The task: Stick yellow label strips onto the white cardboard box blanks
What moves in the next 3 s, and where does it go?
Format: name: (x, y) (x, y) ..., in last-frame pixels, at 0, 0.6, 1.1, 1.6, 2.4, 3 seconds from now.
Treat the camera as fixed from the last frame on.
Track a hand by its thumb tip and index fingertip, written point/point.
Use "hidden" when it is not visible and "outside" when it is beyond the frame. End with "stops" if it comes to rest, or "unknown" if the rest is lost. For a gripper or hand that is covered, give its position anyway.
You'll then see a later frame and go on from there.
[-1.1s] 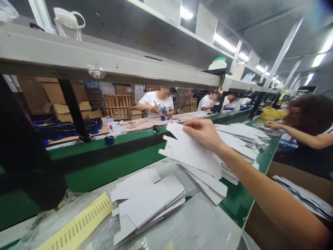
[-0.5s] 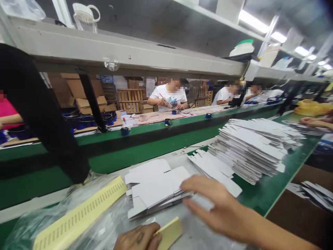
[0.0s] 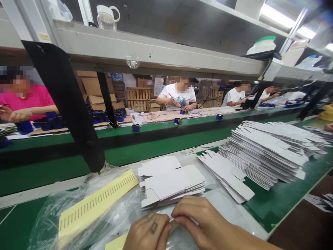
yellow label backing strip: (121, 244) (118, 249) (169, 241) (169, 228) (159, 217) (159, 217)
left hand: (163, 223)/(169, 227) (163, 225)/(170, 232) (166, 225)/(171, 233) (149, 230)/(165, 218) (145, 221)/(156, 202) (143, 223)/(156, 201)
right hand: (178, 216)/(170, 223) (176, 222)/(171, 232) (177, 224)/(170, 231) (148, 161)/(152, 166) (147, 166)/(147, 170) (147, 166)/(147, 170)

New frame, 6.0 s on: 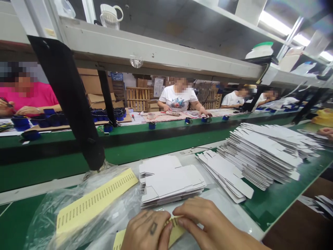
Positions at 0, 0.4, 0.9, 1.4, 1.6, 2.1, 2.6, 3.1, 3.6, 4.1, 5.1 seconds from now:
yellow label backing strip: (174, 231) (170, 236) (173, 237) (167, 227) (167, 225) (167, 223) (166, 221) (171, 222) (173, 228) (175, 236) (172, 237)
white cardboard box blank: (170, 177) (170, 177) (170, 177) (170, 177) (170, 177) (170, 177) (170, 177) (168, 177) (228, 161) (224, 170) (224, 170)
left hand: (165, 221)/(172, 223) (162, 221)/(172, 220) (163, 223)/(171, 224) (157, 219)/(161, 197) (157, 217)/(161, 197) (157, 216)/(161, 196) (156, 214)/(159, 196) (156, 213)/(164, 199) unknown
right hand: (181, 219)/(173, 221) (177, 220)/(171, 223) (177, 210)/(173, 222) (148, 161)/(148, 165) (148, 165)/(148, 168) (150, 165)/(148, 168) (147, 169)/(146, 156) (153, 164)/(153, 159) (222, 138)/(220, 140) (179, 230)/(176, 238) (181, 213)/(177, 222)

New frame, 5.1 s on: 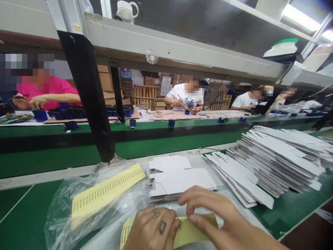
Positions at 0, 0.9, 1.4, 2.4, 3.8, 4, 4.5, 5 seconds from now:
yellow label backing strip: (181, 231) (173, 215) (173, 214) (174, 214) (184, 221) (175, 213) (181, 223) (131, 229)
white cardboard box blank: (180, 177) (180, 177) (180, 177) (180, 177) (236, 175) (241, 174) stops
left hand: (172, 218)/(178, 227) (164, 208)/(167, 194) (166, 207)/(168, 193) (168, 208)/(169, 192) (173, 213)/(179, 206) (166, 208)/(171, 201) (170, 216)/(177, 220) (166, 217)/(175, 224)
right hand: (192, 209)/(188, 217) (162, 159)/(161, 163) (160, 159)/(161, 164) (158, 161)/(154, 151) (220, 166)/(224, 165) (216, 168)/(211, 163) (186, 214)/(183, 223) (185, 213)/(180, 219)

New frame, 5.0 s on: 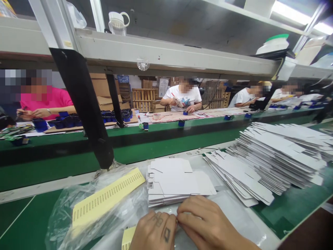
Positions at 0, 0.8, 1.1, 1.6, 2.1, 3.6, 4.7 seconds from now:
yellow label backing strip: (130, 237) (131, 239) (131, 238) (134, 226) (132, 234) (176, 216) (175, 214)
left hand: (165, 222)/(175, 229) (170, 220)/(177, 229) (168, 223)/(177, 228) (166, 222)/(177, 231) (169, 222)/(176, 233) (170, 219)/(172, 205) (168, 216)/(171, 205)
right hand: (183, 217)/(178, 224) (189, 216)/(175, 208) (184, 220)/(175, 216) (183, 220)/(180, 228) (185, 215)/(179, 224) (159, 157)/(158, 158) (157, 164)/(152, 153)

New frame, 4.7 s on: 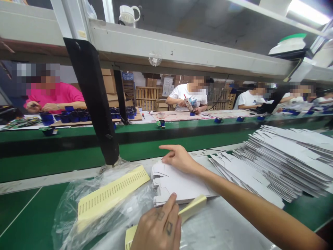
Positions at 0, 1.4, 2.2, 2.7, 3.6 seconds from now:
yellow label backing strip: (183, 215) hidden (138, 227) (188, 227) (181, 220)
white cardboard box blank: (183, 183) (252, 173) (247, 176) stops
right hand: (162, 162)/(157, 152) (224, 169)/(222, 163) (190, 220)/(187, 225) (195, 197)/(192, 203) (162, 163)/(163, 169)

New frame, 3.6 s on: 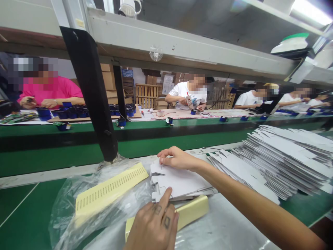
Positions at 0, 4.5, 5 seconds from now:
yellow label backing strip: (180, 216) hidden (190, 229)
white cardboard box blank: (181, 180) (248, 167) (246, 174)
right hand: (161, 161)/(162, 166) (242, 145)/(238, 144) (202, 223)/(195, 224)

